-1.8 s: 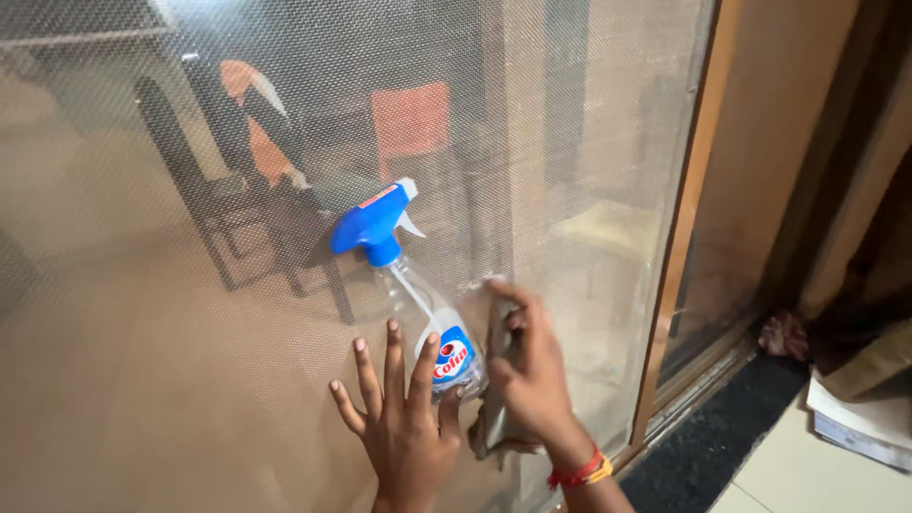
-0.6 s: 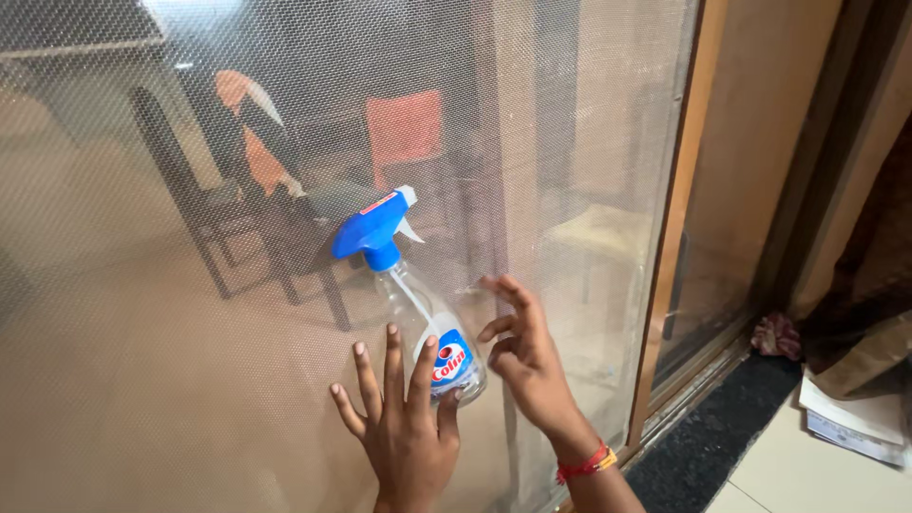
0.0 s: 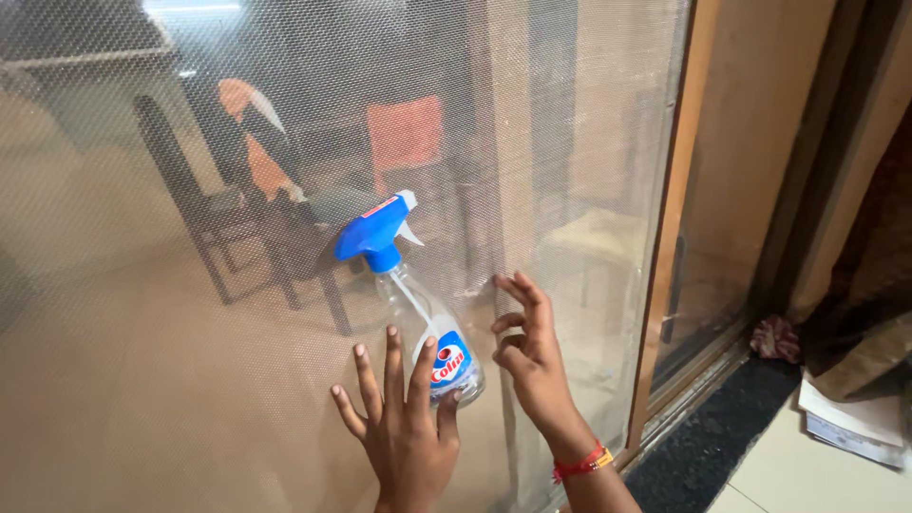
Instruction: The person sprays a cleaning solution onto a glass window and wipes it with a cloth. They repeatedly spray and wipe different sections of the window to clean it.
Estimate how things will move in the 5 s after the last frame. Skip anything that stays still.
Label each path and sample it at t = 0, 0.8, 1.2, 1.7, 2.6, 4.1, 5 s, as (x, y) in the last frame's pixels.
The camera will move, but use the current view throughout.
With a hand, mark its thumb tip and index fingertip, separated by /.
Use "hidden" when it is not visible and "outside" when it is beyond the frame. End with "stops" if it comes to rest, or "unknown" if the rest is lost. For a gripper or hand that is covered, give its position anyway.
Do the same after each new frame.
left hand: (452, 388)/(428, 338) (454, 392)/(431, 339) (455, 393)/(435, 340) (452, 392)/(434, 339) (450, 393)/(437, 339) (457, 388)/(440, 338) (461, 389)/(447, 339)
right hand: (502, 358)/(514, 274) (500, 341)/(494, 282) (496, 339)/(506, 281) (493, 349)/(496, 288) (485, 362)/(479, 315) (482, 375)/(478, 349) (524, 438)/(542, 456)

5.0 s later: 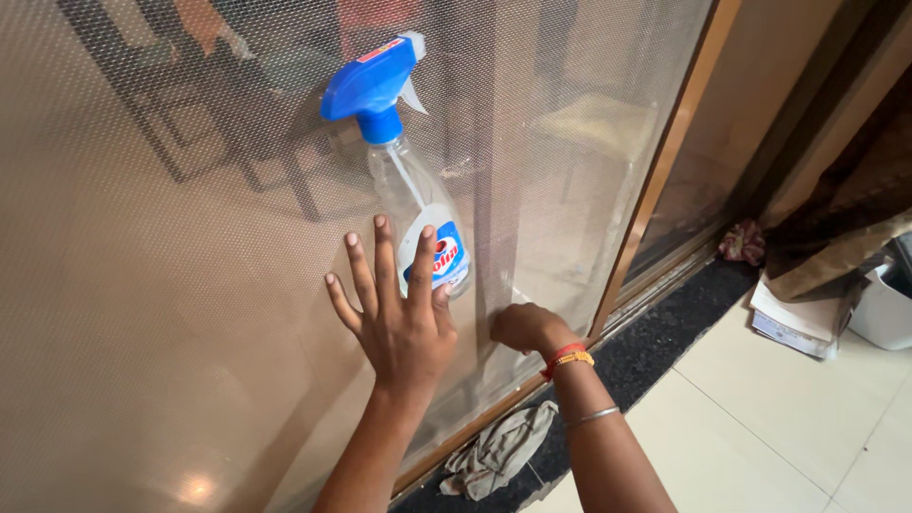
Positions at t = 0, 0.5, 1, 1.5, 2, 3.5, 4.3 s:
Colin spray bottle with blue nozzle: (408, 185) (411, 185) (415, 179) (416, 178) (411, 181) (427, 219) (325, 198)
grey-beige cleaning cloth: (499, 450) (499, 450) (491, 448) (485, 455) (477, 452) (482, 228) (570, 228)
left hand: (441, 284)/(429, 229) (444, 278)/(429, 227) (448, 278)/(433, 225) (449, 273)/(433, 223) (444, 274)/(429, 225) (433, 291)/(429, 256) (404, 278)/(348, 241)
right hand: (500, 334)/(515, 351) (496, 397)/(496, 395) (503, 470)/(504, 462) (501, 456)/(514, 458) (481, 429)/(476, 428) (464, 259)/(481, 171) (550, 224)/(584, 164)

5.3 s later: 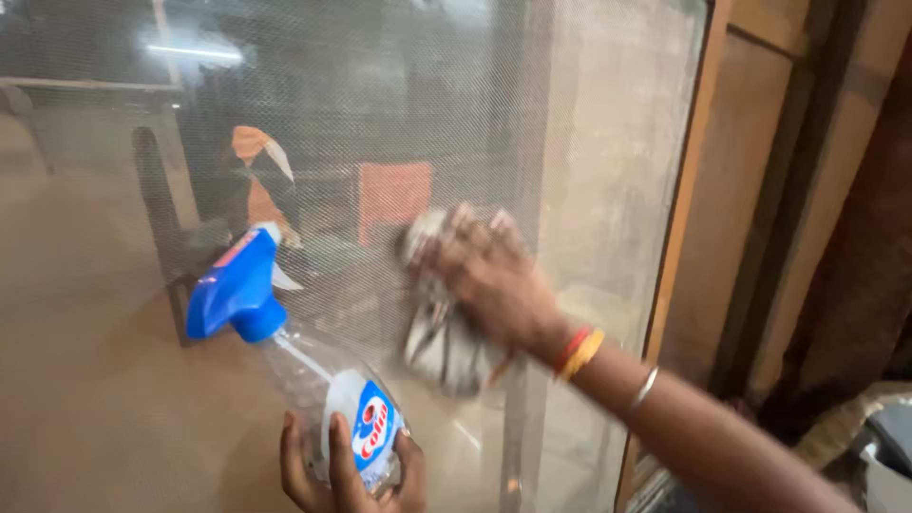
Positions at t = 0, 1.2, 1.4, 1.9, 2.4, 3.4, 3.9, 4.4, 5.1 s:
Colin spray bottle with blue nozzle: (311, 375) (273, 120) (315, 64) (280, 57) (328, 58) (382, 59) (360, 76) (369, 99) (385, 136)
grey-beige cleaning cloth: (449, 313) (420, 260) (418, 262) (502, 153) (535, 179) (604, 188) (632, 257) (625, 351) (684, 354)
left hand: (393, 431)/(335, 419) (328, 288)/(293, 215) (332, 207)/(339, 133) (293, 119)/outside (332, 131)/(295, 1) (387, 111)/(350, 40) (382, 130)/(348, 74) (393, 128)/(370, 110) (400, 120)/(372, 130)
right hand: (462, 287)/(419, 252) (428, 241)/(408, 180) (416, 227)/(377, 181) (512, 154)/(545, 88) (520, 163)/(556, 121) (603, 165)/(638, 124) (630, 242)/(669, 215) (623, 341)/(653, 316) (633, 289)/(662, 267)

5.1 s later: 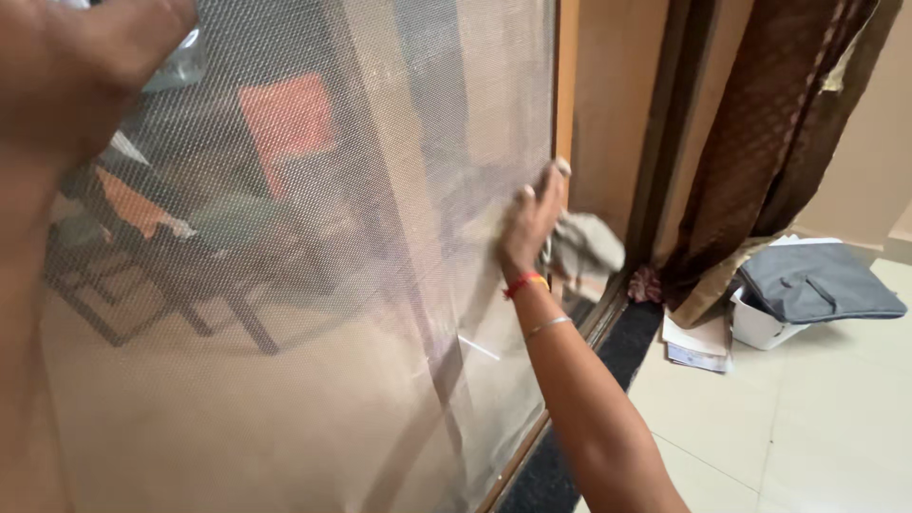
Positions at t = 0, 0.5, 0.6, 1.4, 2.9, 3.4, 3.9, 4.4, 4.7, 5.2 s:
Colin spray bottle with blue nozzle: (174, 60) (208, 28) (208, 48) outside outside outside outside outside outside outside
grey-beige cleaning cloth: (574, 242) (522, 316) (505, 282) (552, 224) (521, 277) (524, 221) (491, 300) (496, 196) (503, 263) (478, 139)
left hand: (184, 36)/(154, 53) (197, 42)/(144, 20) (201, 47)/(139, 14) (193, 35)/outside (184, 69)/outside (187, 52)/outside (179, 51)/outside (176, 33)/outside (179, 47)/outside (191, 53)/outside
right hand: (524, 189)/(550, 162) (529, 258)/(530, 261) (511, 226)/(516, 214) (512, 188)/(534, 156) (522, 263)/(533, 264) (486, 235)/(504, 205) (506, 244)/(524, 264) (446, 232)/(463, 193) (462, 246)/(497, 224) (411, 172)/(433, 119)

